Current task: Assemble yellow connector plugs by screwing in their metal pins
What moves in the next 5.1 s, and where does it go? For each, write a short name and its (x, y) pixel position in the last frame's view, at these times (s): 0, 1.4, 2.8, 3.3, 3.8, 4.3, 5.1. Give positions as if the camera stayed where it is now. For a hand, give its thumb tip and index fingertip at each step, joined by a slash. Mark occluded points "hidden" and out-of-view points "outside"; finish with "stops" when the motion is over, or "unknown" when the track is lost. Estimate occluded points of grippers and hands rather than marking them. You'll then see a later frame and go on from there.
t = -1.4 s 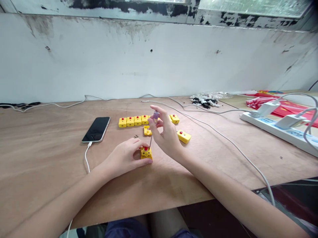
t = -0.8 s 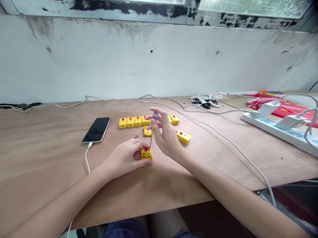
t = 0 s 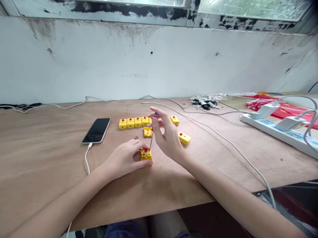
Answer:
left hand: (151, 162)/(149, 151) (151, 162)/(149, 151) (147, 143)/(145, 146) (132, 137)/(134, 135) (147, 161)/(145, 151) stops
right hand: (154, 121)/(151, 110) (154, 120)/(151, 108) (148, 125)/(144, 117) (149, 124)/(148, 115) (151, 124)/(154, 117) (150, 125)/(153, 119) (148, 124)/(147, 115)

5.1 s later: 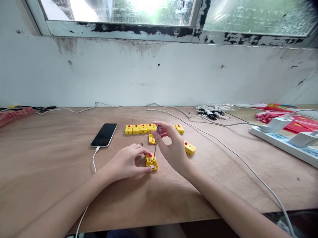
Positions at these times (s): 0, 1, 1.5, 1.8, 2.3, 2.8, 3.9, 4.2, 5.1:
right hand: (154, 131)/(154, 123) (156, 130)/(156, 125) (159, 129)/(159, 126) (161, 128)/(158, 124) (158, 130)/(159, 126) (161, 131)/(157, 123) (160, 130)/(156, 124) (161, 130)/(158, 124) (159, 128)/(159, 120)

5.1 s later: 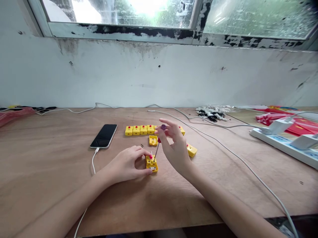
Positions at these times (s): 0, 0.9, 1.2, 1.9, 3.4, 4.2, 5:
left hand: (151, 171)/(152, 159) (151, 171)/(152, 159) (151, 171)/(152, 159) (151, 170)/(153, 159) (150, 170)/(152, 159) (157, 163)/(149, 159) (156, 168)/(154, 161)
right hand: (160, 130)/(160, 122) (156, 132)/(158, 126) (157, 132)/(158, 126) (156, 132)/(157, 123) (159, 132)/(157, 122) (157, 134)/(155, 127) (153, 135)/(157, 128)

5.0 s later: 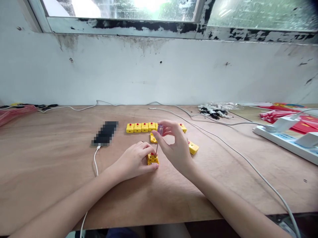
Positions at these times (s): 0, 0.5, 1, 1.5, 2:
left hand: (157, 165)/(155, 159) (156, 162)/(156, 159) (154, 159)/(156, 157) stops
right hand: (155, 132)/(158, 125) (162, 128)/(158, 120) (157, 130)/(158, 122) stops

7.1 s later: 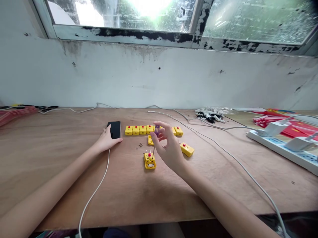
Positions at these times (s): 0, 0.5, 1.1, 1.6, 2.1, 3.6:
left hand: (122, 138)/(109, 124) (142, 148)/(141, 136) (151, 168)/(151, 158) stops

